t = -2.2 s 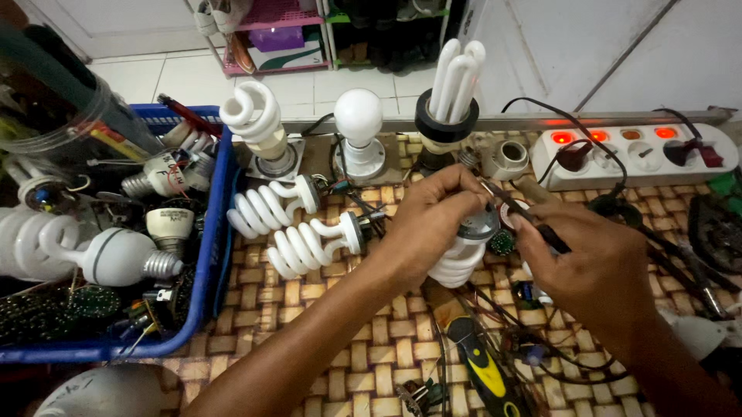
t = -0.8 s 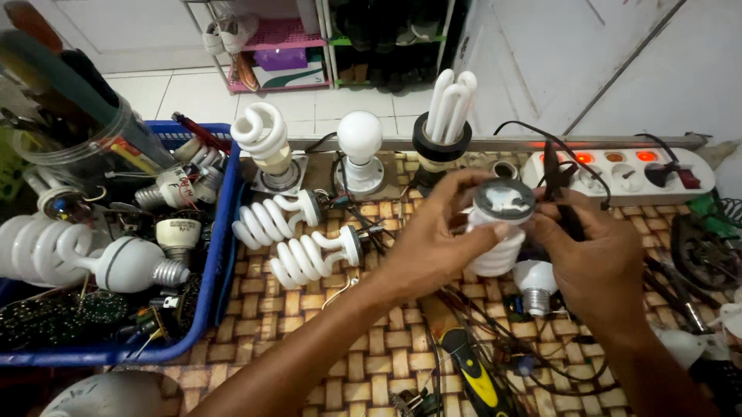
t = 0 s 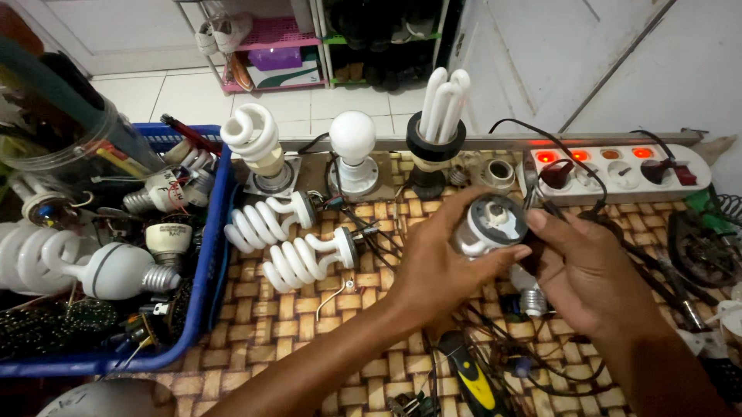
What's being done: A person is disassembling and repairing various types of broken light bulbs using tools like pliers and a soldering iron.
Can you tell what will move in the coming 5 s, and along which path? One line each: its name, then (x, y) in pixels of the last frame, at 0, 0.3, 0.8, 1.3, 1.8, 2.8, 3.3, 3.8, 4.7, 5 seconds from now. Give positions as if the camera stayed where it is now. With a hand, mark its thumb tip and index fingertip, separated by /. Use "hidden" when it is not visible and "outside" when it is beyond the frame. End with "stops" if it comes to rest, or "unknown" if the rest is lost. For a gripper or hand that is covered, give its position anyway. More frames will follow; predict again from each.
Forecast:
white spiral bulb with open gray base: (488, 226) (497, 233) (490, 240) (491, 257) (496, 268) (483, 279) (454, 250) (457, 251) (458, 255) (461, 259)
black-handled pliers: (538, 206) (549, 199) (550, 196) (558, 189) (558, 193) (549, 200) (517, 235) (517, 239) (521, 240) (523, 234)
left hand: (521, 257)/(497, 191) (483, 221)/(507, 188) (474, 207)/(506, 197) (481, 217)/(511, 219) (508, 247)/(513, 225) (502, 242)/(502, 234) (466, 208)/(467, 207) (465, 220)/(468, 214) (470, 218)/(473, 215) (476, 212)/(475, 210)
right hand: (530, 214)/(516, 212) (537, 213)/(520, 213) (531, 220)/(519, 211) (524, 224)/(523, 217) (526, 223)/(528, 223) (525, 222)/(511, 211) (505, 247)/(508, 240) (506, 249)/(506, 226) (515, 245)/(526, 242) (524, 239)/(535, 246)

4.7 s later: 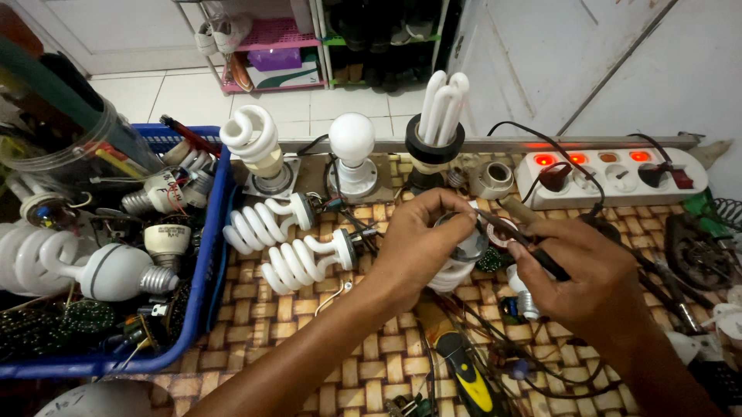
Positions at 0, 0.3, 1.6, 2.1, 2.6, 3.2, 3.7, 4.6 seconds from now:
white spiral bulb with open gray base: (459, 257) (462, 260) (452, 262) (448, 253) (461, 253) (461, 247) (462, 255) (456, 277)
left hand: (471, 220)/(474, 217) (477, 215)/(476, 212) (466, 220)/(462, 216) (455, 210)/(454, 214) (462, 220)/(462, 224) (459, 220)/(456, 224) (464, 220)/(461, 224) (475, 221)/(459, 222)
right hand: (516, 247)/(526, 244) (524, 242)/(535, 249) (506, 240)/(510, 228) (506, 252)/(508, 228) (508, 251)/(516, 239) (504, 256)/(505, 239) (508, 249)/(515, 246) (512, 247)/(507, 263)

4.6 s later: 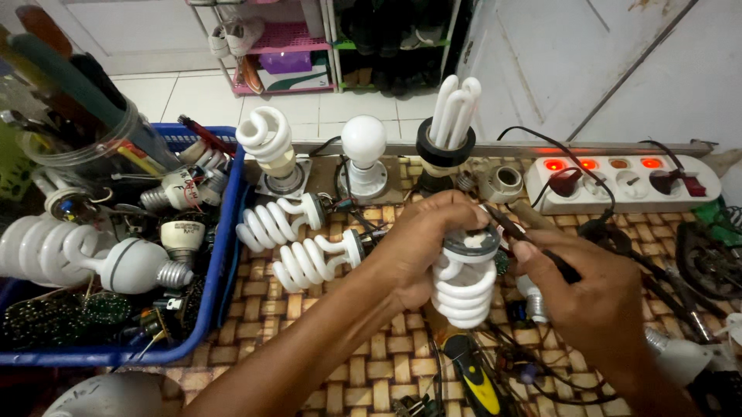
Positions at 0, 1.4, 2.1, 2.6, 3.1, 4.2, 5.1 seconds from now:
white spiral bulb with open gray base: (466, 276) (479, 296) (472, 296) (472, 300) (469, 303) (487, 307) (468, 277)
black-handled pliers: (531, 242) (600, 221) (551, 242) (549, 260) (556, 272) (558, 235) (540, 249)
left hand: (486, 221)/(471, 222) (505, 250)/(508, 250) (477, 207)/(494, 254) (481, 202)/(501, 258) (480, 195)/(502, 261) (521, 265)/(518, 259) (491, 224)/(493, 222)
right hand: (523, 248)/(517, 263) (575, 231)/(565, 216) (522, 278)/(518, 246) (528, 272)/(525, 271) (523, 276)/(535, 260) (533, 249)/(534, 251) (527, 256)/(531, 252)

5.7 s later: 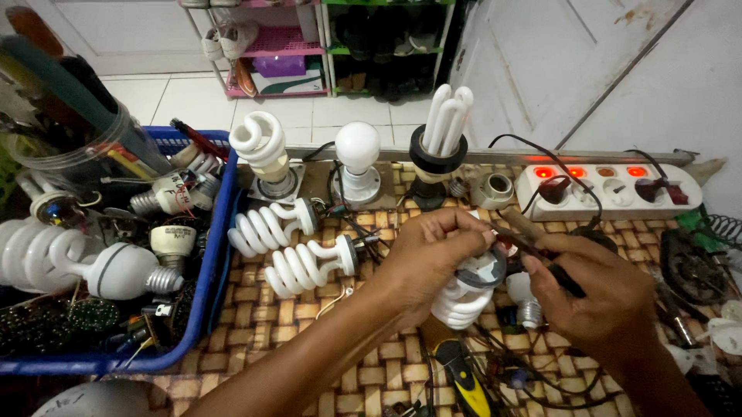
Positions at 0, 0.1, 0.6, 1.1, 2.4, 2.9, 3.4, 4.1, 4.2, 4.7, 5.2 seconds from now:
white spiral bulb with open gray base: (468, 287) (465, 283) (474, 301) (455, 249) (438, 247) (465, 259) (452, 284) (440, 314) (440, 314) (441, 316) (435, 318)
black-handled pliers: (540, 257) (538, 255) (662, 189) (519, 259) (510, 262) (569, 233) (537, 271) (528, 291) (528, 295) (538, 290) (528, 300)
left hand: (492, 237)/(487, 238) (492, 236)/(489, 236) (498, 255)/(500, 255) (473, 231)/(470, 237) (468, 237)/(464, 236) (488, 240)/(483, 247) (450, 200)/(472, 229) (486, 240)/(483, 273) (486, 242)/(481, 277) (487, 237)/(483, 270) (486, 239)/(486, 286)
right hand: (533, 260)/(547, 267) (529, 262)/(545, 264) (657, 201)/(627, 209) (511, 271)/(509, 253) (506, 272)/(514, 266) (555, 239)/(547, 240) (518, 278)/(523, 269) (521, 300)/(538, 298) (522, 307)/(533, 296) (523, 297)/(552, 303) (526, 307)/(547, 313)

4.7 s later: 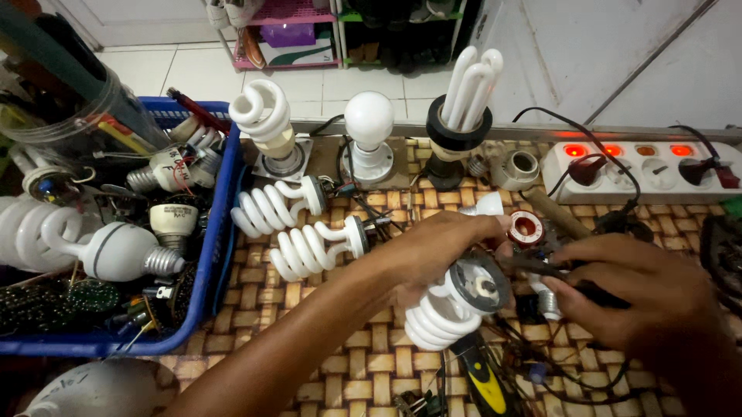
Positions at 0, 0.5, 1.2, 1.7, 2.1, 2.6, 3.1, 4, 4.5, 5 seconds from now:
white spiral bulb with open gray base: (454, 303) (447, 305) (462, 316) (458, 316) (456, 315) (461, 301) (463, 297) (461, 305) (467, 306) (480, 310)
black-handled pliers: (562, 278) (551, 289) (527, 273) (520, 270) (514, 266) (516, 247) (522, 248) (543, 267) (538, 243) (593, 237)
left hand: (508, 220)/(503, 256) (507, 222)/(504, 272) (510, 211)/(515, 255) (503, 210)/(519, 231) (491, 234)/(495, 257) (485, 229)/(507, 254) (486, 245)/(512, 271) (502, 260)/(528, 257) (503, 277)/(511, 280) (516, 280)/(531, 281)
right hand: (545, 285)/(577, 292) (549, 297)/(572, 303) (516, 302)/(516, 281) (514, 298)/(505, 284) (513, 300)/(509, 289) (515, 277)/(517, 258) (521, 276)/(516, 263) (527, 294)/(521, 280) (529, 274)/(525, 264) (575, 251)/(556, 242)

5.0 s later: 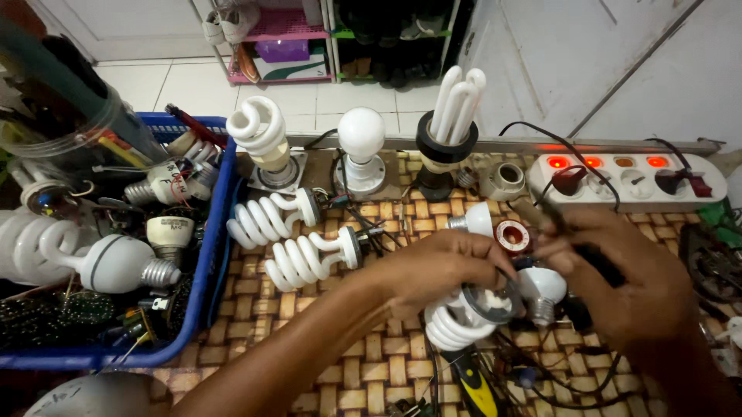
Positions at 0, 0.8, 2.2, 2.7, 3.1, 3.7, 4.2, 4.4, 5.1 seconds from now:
white spiral bulb with open gray base: (470, 314) (460, 298) (462, 298) (463, 300) (462, 300) (466, 298) (471, 311) (465, 305) (467, 294)
black-handled pliers: (574, 241) (552, 290) (559, 289) (554, 289) (553, 292) (554, 287) (555, 280) (554, 280) (597, 274)
left hand: (503, 284)/(517, 284) (488, 263)/(499, 261) (493, 266)/(503, 263) (492, 268)/(501, 264) (493, 267)/(503, 264) (499, 264)/(498, 261) (502, 263)/(502, 267) (500, 264)/(497, 268) (500, 249)/(503, 251)
right hand: (557, 254)/(540, 246) (547, 304)/(551, 299) (553, 298)/(555, 289) (546, 304)/(547, 291) (551, 303)/(558, 299) (550, 297)/(560, 301) (552, 286)/(556, 282) (547, 289)/(552, 290) (578, 272)/(583, 266)

